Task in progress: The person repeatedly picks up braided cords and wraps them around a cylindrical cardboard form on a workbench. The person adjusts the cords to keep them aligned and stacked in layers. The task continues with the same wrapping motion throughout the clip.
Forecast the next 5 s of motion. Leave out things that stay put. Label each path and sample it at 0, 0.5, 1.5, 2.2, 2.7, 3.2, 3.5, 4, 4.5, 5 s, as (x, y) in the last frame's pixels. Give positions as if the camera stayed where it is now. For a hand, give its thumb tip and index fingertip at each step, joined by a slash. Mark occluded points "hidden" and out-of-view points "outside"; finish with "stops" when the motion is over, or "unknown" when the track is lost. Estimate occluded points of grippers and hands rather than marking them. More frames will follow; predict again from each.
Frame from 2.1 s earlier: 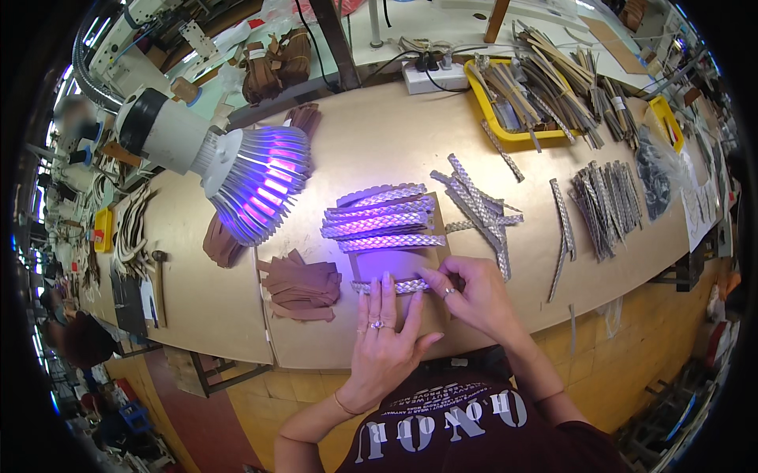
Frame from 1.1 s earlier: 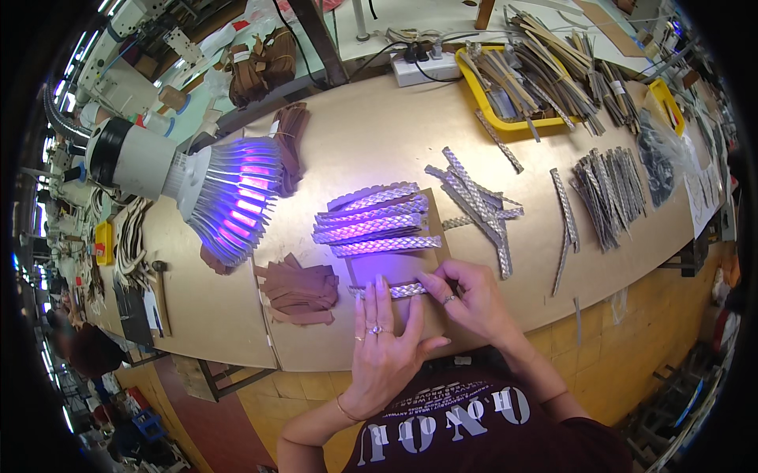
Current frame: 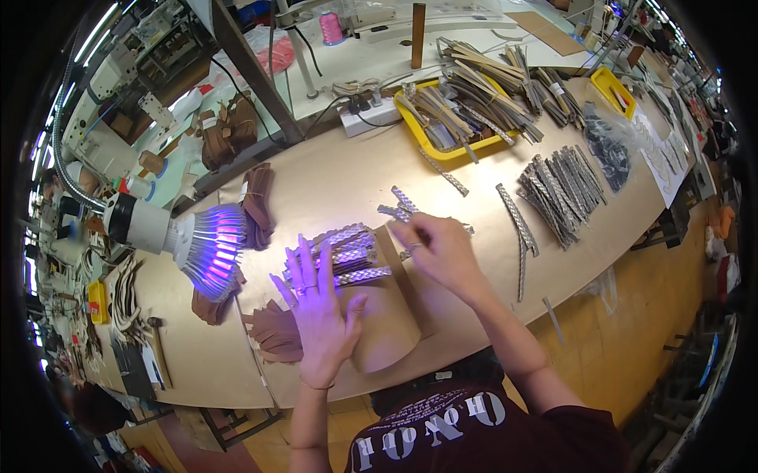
brown flat strip: hidden hidden (282, 331) (359, 307) stops
brown flat strip: hidden hidden hidden hidden (321, 321) (342, 371) (357, 345) (369, 325) stops
right hand: (394, 232)/(411, 244) (515, 258)/(526, 256) (312, 352)/(324, 335) (397, 289)/(400, 295) (412, 279)/(422, 273) (368, 382)/(363, 354) (391, 341)/(397, 337) (399, 310)/(412, 302) (405, 302)/(417, 291) (369, 332)/(375, 320)

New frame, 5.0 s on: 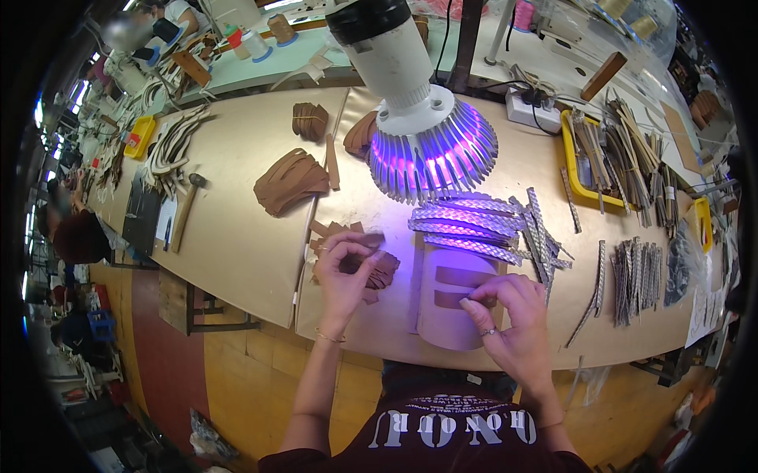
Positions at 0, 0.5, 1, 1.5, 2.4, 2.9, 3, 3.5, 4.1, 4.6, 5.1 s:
brown flat strip: (365, 246) (432, 336) (450, 329) (459, 324) stops
silver braided strip: (582, 320) (582, 320) (582, 320) (582, 320) (569, 309) (555, 317) (555, 317) (553, 315) (471, 267) (474, 259) (473, 281)
left hand: (379, 255)/(368, 251) (424, 333)/(426, 331) (409, 341)/(404, 342) (420, 326)/(412, 336) (392, 310)/(386, 308) (408, 325)/(405, 321) (403, 322)/(400, 317) (405, 318)/(401, 317) (449, 268)/(441, 236) (424, 280)/(421, 264) (443, 307)/(444, 284)
right hand: (469, 308)/(481, 300) (431, 346)/(445, 330) (495, 315)/(496, 320) (495, 316)/(495, 319) (561, 323)/(565, 321) (567, 322)/(569, 319) (569, 319)/(572, 316) (551, 314)/(556, 318) (496, 291)/(497, 282) (499, 268)/(502, 257) (464, 277)/(474, 262)

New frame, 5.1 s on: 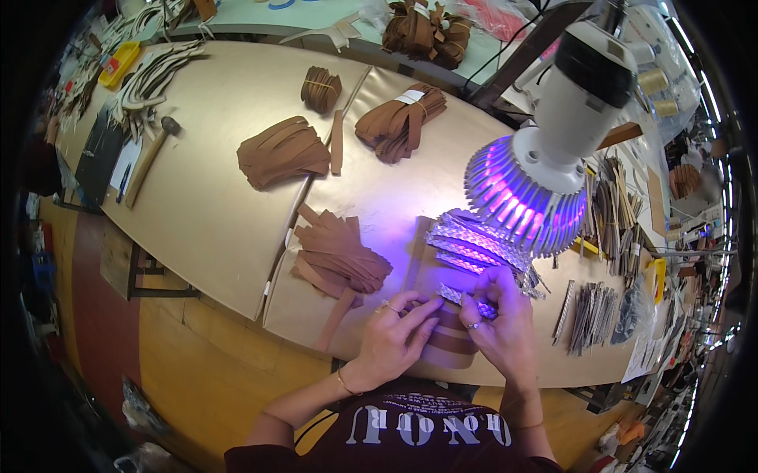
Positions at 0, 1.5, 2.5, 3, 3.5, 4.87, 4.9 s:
left hand: (433, 321)/(439, 299) (429, 312)/(436, 290) (419, 299)/(431, 289) (425, 298)/(433, 290) (417, 296)/(429, 291) (425, 304)/(434, 293) (425, 305)/(434, 295)

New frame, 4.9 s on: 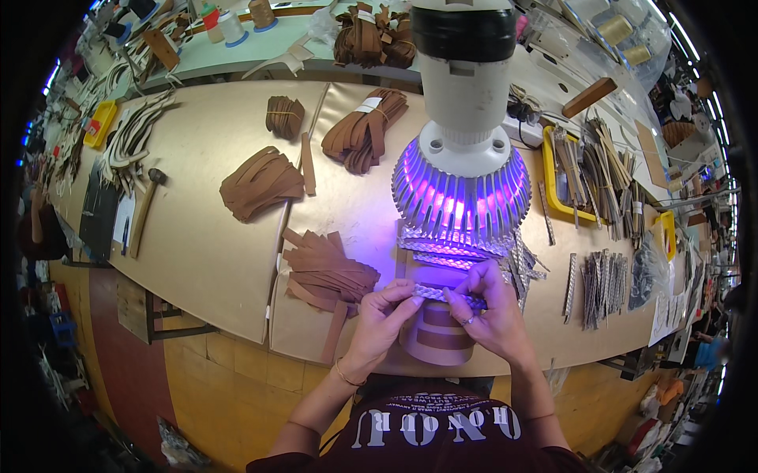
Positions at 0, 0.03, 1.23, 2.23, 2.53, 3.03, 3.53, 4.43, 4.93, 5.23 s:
silver braided strip: (456, 297) (456, 297) (457, 290) (463, 290) (472, 293) (465, 291) (464, 292) (467, 295) (457, 291) (453, 291)
left hand: (418, 300)/(424, 288) (418, 301)/(425, 290) (410, 291)/(421, 283) (445, 318)/(437, 284) (449, 330)/(442, 290) (445, 336)/(442, 296) (439, 336)/(437, 296) (442, 342)/(436, 297) stops
right hand: (448, 293)/(469, 286) (448, 293)/(469, 287) (449, 287)/(471, 272) (448, 282)/(467, 268) (484, 301)/(499, 300) (489, 301)/(499, 303) (495, 297)/(503, 309) (498, 302)/(505, 315) (484, 298)/(485, 308) (480, 295)/(477, 306)

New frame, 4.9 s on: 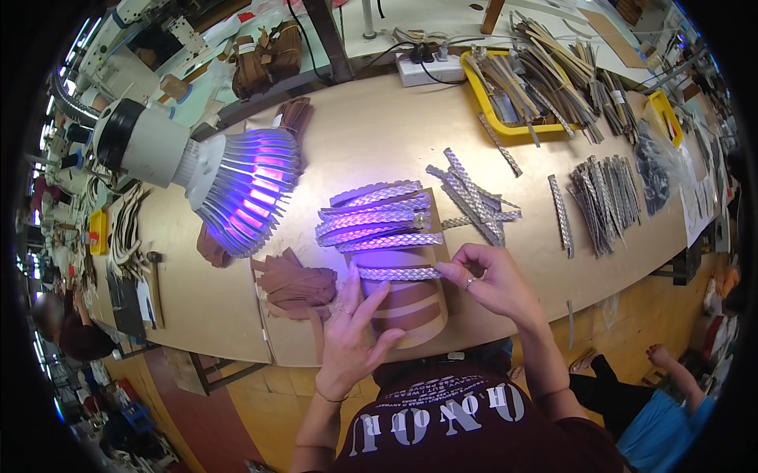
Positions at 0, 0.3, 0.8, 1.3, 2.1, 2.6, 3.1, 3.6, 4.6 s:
silver braided strip: (400, 273) (399, 274) (396, 277) (392, 278) (375, 267) (386, 268) (389, 275) (369, 199) hidden
left hand: (406, 330)/(384, 284) (405, 329)/(382, 284) (402, 333)/(379, 286) (401, 333)/(377, 287) (434, 338)/(416, 289) (433, 327)/(409, 279) (432, 333)/(410, 290) (360, 261)/(336, 217) (336, 296)/(333, 291)
right hand: (440, 270)/(452, 278) (437, 268)/(446, 277) (431, 274)/(438, 282) (426, 277)/(434, 281) (411, 265)/(421, 273) (413, 270)/(419, 275) (426, 280)/(425, 275) (443, 223)/(455, 233) (542, 226)/(558, 215)

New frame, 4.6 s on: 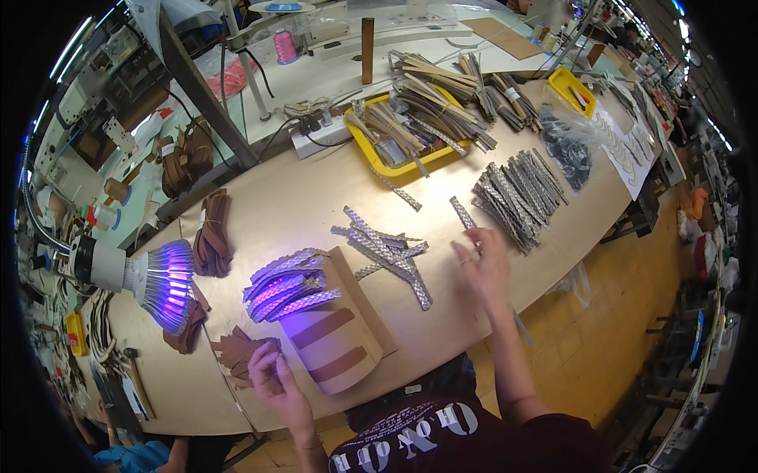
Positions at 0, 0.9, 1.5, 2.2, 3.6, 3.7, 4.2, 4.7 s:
silver braided strip: (468, 225) (453, 261) (399, 279) (286, 308) (322, 332) stops
silver braided strip: hidden (440, 282) (392, 275) (312, 307) hidden hidden hidden hidden
left hand: (282, 359)/(278, 355) (453, 315)/(441, 290) (393, 338)/(368, 292) (268, 305)/(254, 277) (341, 363)/(322, 345) (342, 363)/(323, 344) (342, 364)/(322, 344) (340, 361)/(316, 339)
right hand: (457, 247)/(471, 231) (464, 282)/(458, 281) (435, 308)/(429, 299) (323, 316)/(318, 285) (327, 329)/(345, 325) (329, 327)/(347, 323) (332, 325)/(351, 324) (324, 328)/(341, 322)

